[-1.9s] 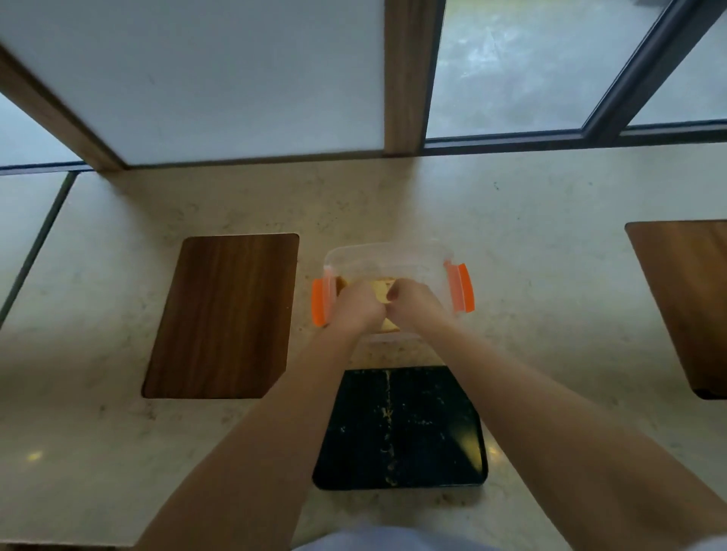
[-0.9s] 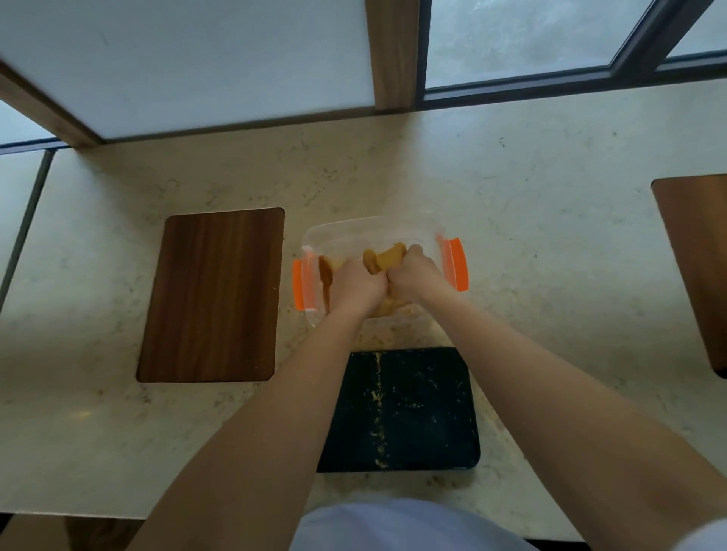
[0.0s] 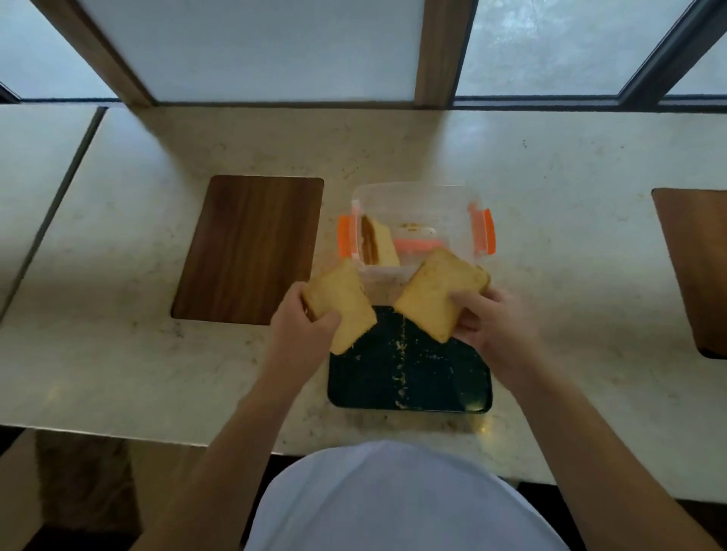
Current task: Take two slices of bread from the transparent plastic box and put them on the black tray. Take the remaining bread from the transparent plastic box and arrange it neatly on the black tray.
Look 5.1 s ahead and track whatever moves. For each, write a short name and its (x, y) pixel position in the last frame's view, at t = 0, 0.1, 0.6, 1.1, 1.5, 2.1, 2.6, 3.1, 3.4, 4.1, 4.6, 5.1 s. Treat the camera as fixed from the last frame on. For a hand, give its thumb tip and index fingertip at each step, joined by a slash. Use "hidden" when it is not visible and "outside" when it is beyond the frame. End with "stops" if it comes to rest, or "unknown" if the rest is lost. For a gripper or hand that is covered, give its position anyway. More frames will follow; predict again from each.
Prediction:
slice of bread: (441, 293) (431, 324) (376, 330) (364, 332) stops
slice of bread: (340, 306) (323, 342) (296, 371) (293, 365) (308, 366) (357, 366) (361, 382) stops
slice of bread: (383, 243) (383, 243) (383, 243) (383, 243) (383, 243) (383, 243) (383, 243) (383, 243) (383, 243) (388, 253) (399, 257) (412, 233)
slice of bread: (368, 241) (368, 241) (368, 241) (368, 241) (368, 241) (368, 241) (368, 241) (368, 241) (368, 241) hidden hidden (390, 225)
left hand: (336, 310)/(329, 301) (321, 347)/(313, 336) (295, 380)/(286, 376) (292, 370)/(285, 367) (305, 370)/(300, 365) (343, 370)/(331, 350) (341, 391)/(337, 399) (341, 386)/(330, 394) (341, 368)/(328, 380) (397, 214)/(377, 221) (400, 212)/(398, 232) (408, 223)/(408, 240)
right hand: (446, 293)/(449, 278) (439, 317)/(442, 311) (379, 340)/(383, 340) (369, 352)/(372, 352) (361, 348)/(366, 353) (379, 372)/(378, 370) (377, 361)/(391, 355) (388, 380)/(392, 367) (383, 355)/(387, 347) (387, 234)/(401, 243) (383, 242)/(390, 252) (411, 245)/(411, 248)

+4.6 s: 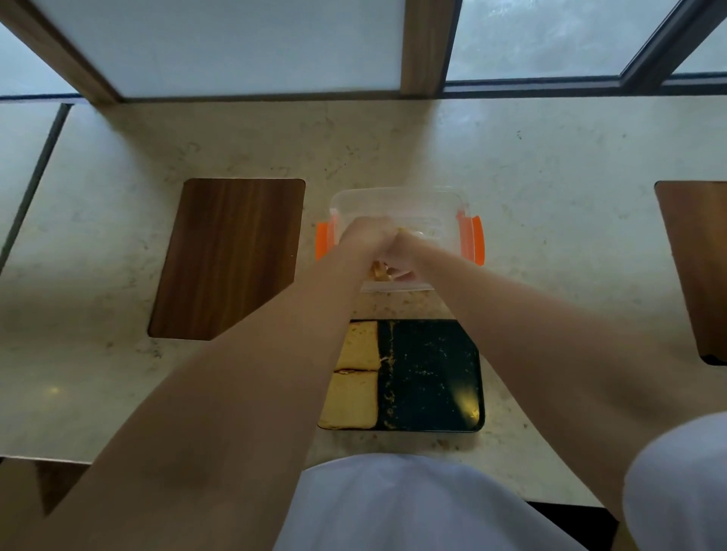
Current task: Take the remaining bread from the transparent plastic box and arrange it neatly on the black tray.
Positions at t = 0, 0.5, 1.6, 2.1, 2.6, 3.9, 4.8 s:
slice of bread: (385, 267) (398, 239) (398, 238) (456, 255) (449, 381) (451, 361) (451, 361)
slice of bread: hidden (374, 231) (376, 240) (383, 255) (351, 408) (384, 424) (443, 399)
left hand: (383, 222)/(382, 243) (393, 232)/(394, 251) (379, 231)/(373, 244) (380, 258)/(388, 254) (345, 407)/(343, 391) (378, 418)/(379, 396) (411, 374)/(407, 367)
right hand: (367, 252)/(375, 262) (397, 253)/(398, 256) (404, 241)/(405, 241) (466, 265)/(463, 254) (448, 387)/(451, 376) (433, 376)/(431, 376) (465, 372)/(474, 368)

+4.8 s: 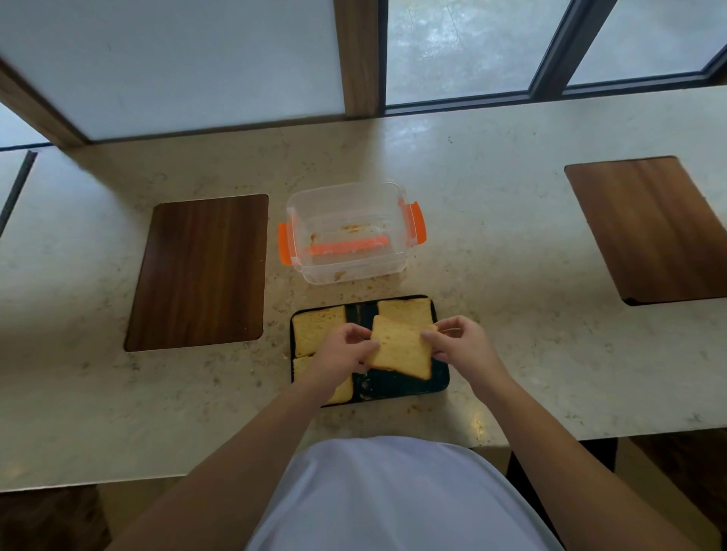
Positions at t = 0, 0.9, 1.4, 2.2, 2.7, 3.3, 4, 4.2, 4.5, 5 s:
slice of bread: (318, 329) (318, 329) (318, 329) (318, 329) (318, 329) (318, 329) (327, 328) (337, 327) stops
slice of bread: (401, 347) (409, 366) stops
left hand: (376, 341)/(373, 336) (387, 358)/(377, 346) (391, 350)/(385, 346) (387, 339)/(376, 324) (388, 339)/(371, 326) (298, 342)/(297, 333) (312, 334)/(307, 335) (319, 331)/(318, 327) (290, 363)/(307, 357) (294, 375)/(292, 385)
right hand: (422, 330)/(431, 328) (428, 356)/(431, 349) (424, 351)/(430, 340) (427, 333)/(433, 314) (426, 345)/(435, 328) (359, 352)/(365, 336) (347, 346)/(357, 334) (354, 345)/(365, 333) (355, 355)/(364, 347) (345, 378)/(348, 374)

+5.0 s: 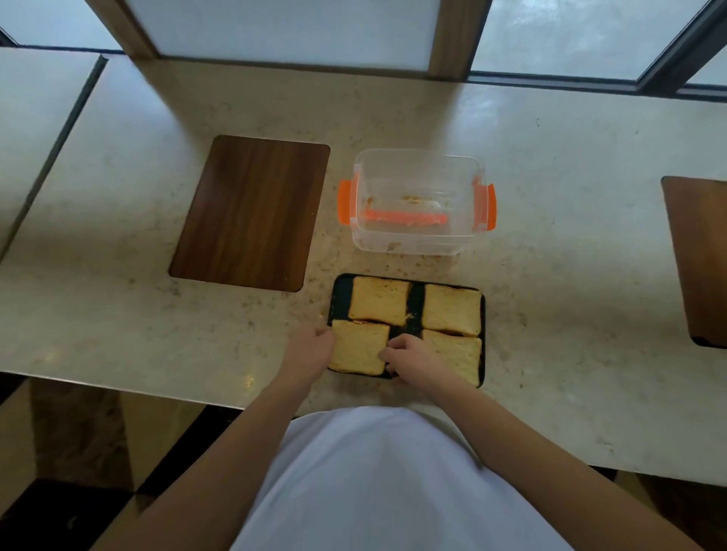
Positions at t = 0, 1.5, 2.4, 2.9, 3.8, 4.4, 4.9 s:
slice of bread: (379, 300) (364, 296) stops
slice of bread: (452, 309) (452, 309) (452, 308) (437, 306) stops
slice of bread: (454, 357) (454, 357) (454, 357) (454, 357) (438, 356) (431, 356) (431, 356)
left hand: (330, 337)/(328, 346) (344, 299)/(350, 304) (443, 307)/(430, 295) (423, 304)/(419, 291) (426, 345)/(420, 324) (416, 318)/(408, 303) (426, 319)/(421, 306)
right hand: (380, 351)/(383, 348) (380, 312)/(384, 312) (462, 323)/(479, 312) (448, 318)/(463, 307) (455, 348)/(467, 338) (454, 324)/(468, 311) (456, 326)/(467, 315)

